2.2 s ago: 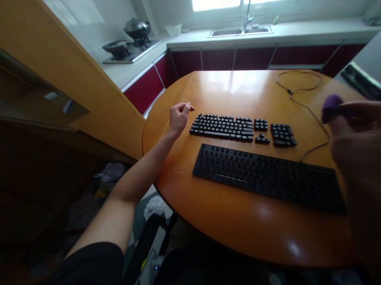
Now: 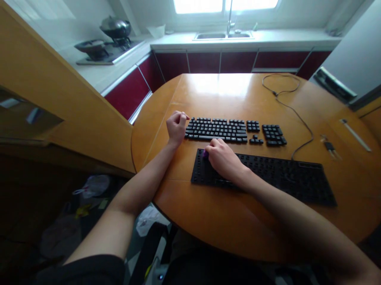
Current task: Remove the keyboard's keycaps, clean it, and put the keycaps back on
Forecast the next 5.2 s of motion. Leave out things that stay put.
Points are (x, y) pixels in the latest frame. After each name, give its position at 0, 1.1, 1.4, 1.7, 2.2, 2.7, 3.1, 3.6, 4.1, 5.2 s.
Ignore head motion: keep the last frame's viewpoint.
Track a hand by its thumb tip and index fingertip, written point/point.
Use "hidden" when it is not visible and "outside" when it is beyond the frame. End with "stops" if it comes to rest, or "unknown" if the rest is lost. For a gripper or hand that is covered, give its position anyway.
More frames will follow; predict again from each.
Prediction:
left hand: (183, 113)/(189, 121) (205, 126)/(206, 136) (200, 124)/(202, 134) (199, 124)/(201, 132) (199, 124)/(201, 133) (199, 124)/(201, 132) (199, 122)/(200, 131) (196, 148)/(193, 151) (198, 151)/(199, 151) (200, 148)/(199, 152)
right hand: (209, 152)/(205, 155) (199, 165)/(198, 166) (198, 166)/(197, 167) (205, 157)/(203, 162) (198, 163)/(198, 166) (194, 167)/(195, 169) (199, 162)/(198, 164) (206, 157)/(203, 158) (209, 154)/(207, 156) (203, 155)/(199, 155)

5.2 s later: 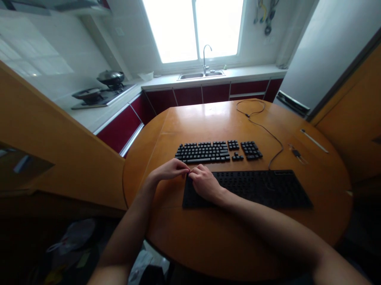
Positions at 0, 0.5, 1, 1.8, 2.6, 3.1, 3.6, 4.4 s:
left hand: (190, 173)/(189, 177) (191, 170)/(188, 176) (192, 169)/(190, 174) (194, 168)/(191, 175) (191, 167)/(191, 170) (189, 166)/(190, 170) (189, 167)/(190, 171) (174, 182)/(174, 183)

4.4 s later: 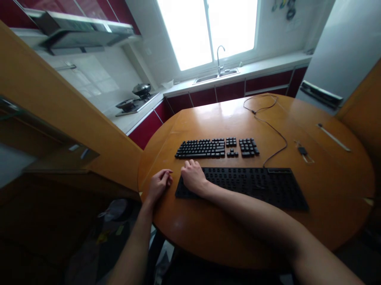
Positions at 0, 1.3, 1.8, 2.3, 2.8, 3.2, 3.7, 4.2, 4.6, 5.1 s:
left hand: (171, 171)/(172, 173) (192, 148)/(195, 151) (193, 151)/(196, 154) (196, 155)/(199, 159) (196, 156)/(199, 160) (197, 157)/(199, 161) (197, 158)/(199, 161) (193, 160)/(192, 165) (192, 163)/(191, 168) (193, 163)/(190, 168)
right hand: (185, 172)/(185, 172) (188, 168)/(188, 169) (186, 174)/(186, 177) (176, 192)/(179, 192) (175, 198)/(179, 197) (183, 192)/(184, 195) (181, 193)/(185, 195) (192, 172)/(190, 173) (194, 171)/(193, 172) (195, 173)/(194, 175)

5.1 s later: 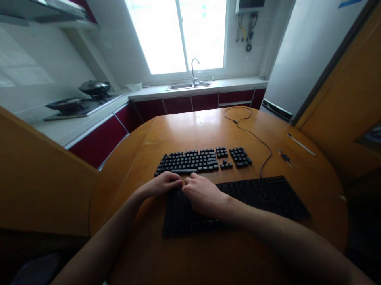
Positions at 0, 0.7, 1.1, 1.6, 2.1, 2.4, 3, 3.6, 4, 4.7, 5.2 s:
right hand: (189, 197)/(188, 199) (197, 200)/(194, 202) (194, 193)/(189, 200) (198, 193)/(192, 199) (212, 194)/(207, 195) (211, 194)/(207, 196) (202, 197)/(200, 201) (212, 192)/(207, 195) (208, 195)/(203, 198) (210, 199)/(206, 202) (212, 194)/(208, 198)

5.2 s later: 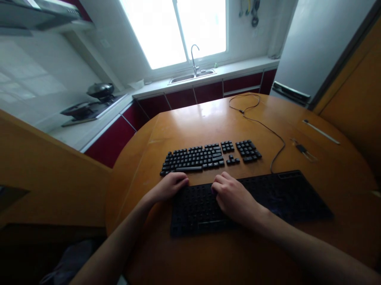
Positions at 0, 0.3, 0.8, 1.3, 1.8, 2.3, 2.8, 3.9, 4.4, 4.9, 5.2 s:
purple cleaning cloth: (211, 186) (212, 186) (214, 185) (219, 185) hidden hidden hidden hidden hidden hidden (254, 185)
right hand: (218, 193)/(214, 197) (214, 196)/(207, 200) (219, 186)/(213, 189) (223, 185)/(218, 191) (231, 181)/(230, 187) (223, 197)/(222, 205) (219, 202)/(216, 209) (209, 214)/(203, 222) (218, 197)/(216, 202) (222, 205)/(213, 209) (261, 188)/(249, 189)

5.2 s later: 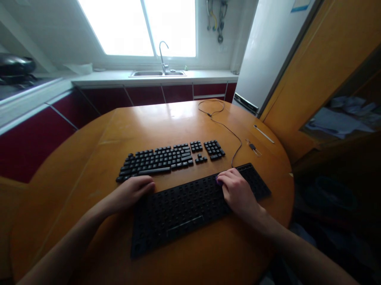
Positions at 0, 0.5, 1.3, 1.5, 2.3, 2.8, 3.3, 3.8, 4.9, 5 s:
purple cleaning cloth: (219, 180) (222, 177) (229, 174) (235, 170) (206, 179) (215, 172) (261, 173) (264, 169) (253, 185) (260, 181)
right hand: (224, 182)/(215, 184) (227, 177)/(219, 181) (236, 176)/(226, 176) (240, 172)/(231, 172) (209, 179)/(203, 181) (220, 172)/(211, 174) (265, 172)/(256, 172) (270, 169)/(260, 169) (261, 185)/(251, 187) (266, 182)/(255, 184)

